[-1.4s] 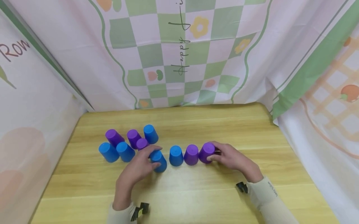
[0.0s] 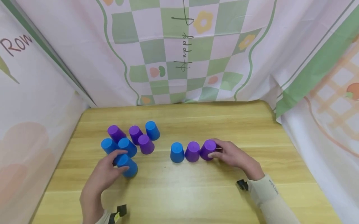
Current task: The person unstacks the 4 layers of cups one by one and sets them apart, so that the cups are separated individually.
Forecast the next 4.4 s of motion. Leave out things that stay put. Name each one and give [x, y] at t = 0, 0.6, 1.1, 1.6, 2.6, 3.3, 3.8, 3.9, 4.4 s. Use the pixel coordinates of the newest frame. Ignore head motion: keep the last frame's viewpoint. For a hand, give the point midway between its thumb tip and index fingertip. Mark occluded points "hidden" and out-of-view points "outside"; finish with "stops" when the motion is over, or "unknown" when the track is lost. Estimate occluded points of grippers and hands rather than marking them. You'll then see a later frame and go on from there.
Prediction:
blue plastic cup: [127, 166] [117, 164] [119, 163] [119, 163] [117, 162] stops
left hand: [136, 159] [126, 160] [127, 160] [127, 155] [155, 147] [176, 146] [183, 146] [184, 147] [186, 149]

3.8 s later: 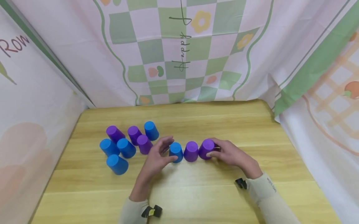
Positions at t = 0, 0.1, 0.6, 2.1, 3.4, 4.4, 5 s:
blue plastic cup: [176, 152] [176, 152] [176, 152] [150, 156] [138, 157] stops
left hand: [182, 146] [183, 147] [185, 149] [159, 153] [146, 155] [146, 153] [146, 145]

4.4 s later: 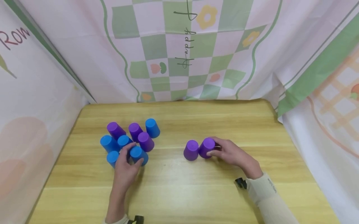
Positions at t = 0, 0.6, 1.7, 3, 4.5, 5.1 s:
purple plastic cup: [191, 150] [191, 150] [191, 150] [192, 150] [185, 150] [169, 148]
left hand: [147, 151] [148, 144] [178, 142] [200, 144] [195, 145] [178, 143]

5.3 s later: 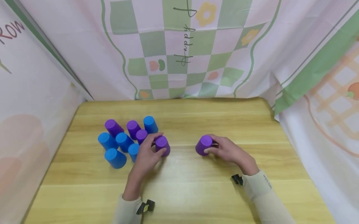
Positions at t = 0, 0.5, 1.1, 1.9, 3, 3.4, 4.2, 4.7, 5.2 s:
purple plastic cup: [163, 146] [158, 147] [154, 148] stops
left hand: [172, 140] [167, 142] [164, 144] [161, 146] [161, 147] [161, 147] [164, 139] [181, 138] [198, 141]

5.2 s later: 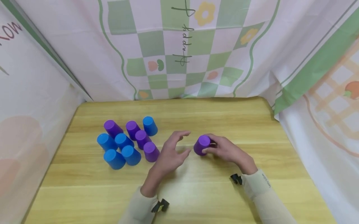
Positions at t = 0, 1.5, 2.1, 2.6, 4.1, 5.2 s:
purple plastic cup: [202, 145] [203, 144] [195, 146] [187, 149] [161, 165] hidden
left hand: [198, 141] [216, 143] [208, 143] [200, 145] [171, 161] unknown
right hand: [209, 145] [224, 151] [219, 151] [216, 149] [213, 150] unknown

